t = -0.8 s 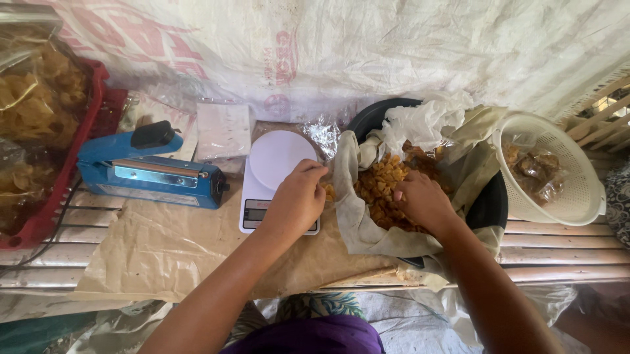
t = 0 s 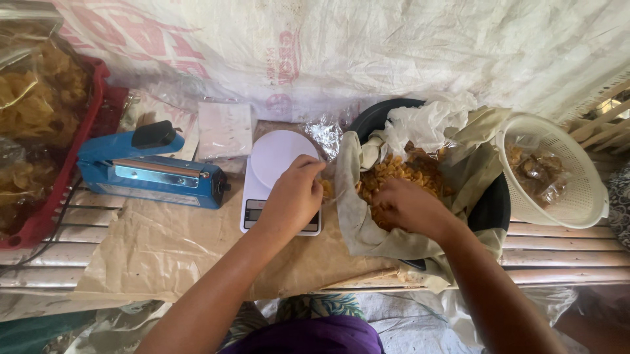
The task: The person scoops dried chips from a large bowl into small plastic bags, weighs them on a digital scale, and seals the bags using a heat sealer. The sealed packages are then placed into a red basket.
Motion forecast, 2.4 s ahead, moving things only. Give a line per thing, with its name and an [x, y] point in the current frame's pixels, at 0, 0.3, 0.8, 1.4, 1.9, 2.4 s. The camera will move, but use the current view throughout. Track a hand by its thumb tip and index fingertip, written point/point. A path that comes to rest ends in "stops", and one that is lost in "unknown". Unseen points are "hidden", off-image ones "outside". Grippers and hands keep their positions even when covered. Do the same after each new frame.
right hand: [382, 211]/[375, 201] [395, 203]/[386, 193] [412, 176]/[407, 168] [409, 174]/[417, 172] [381, 196]/[388, 192] [390, 197]/[391, 190]

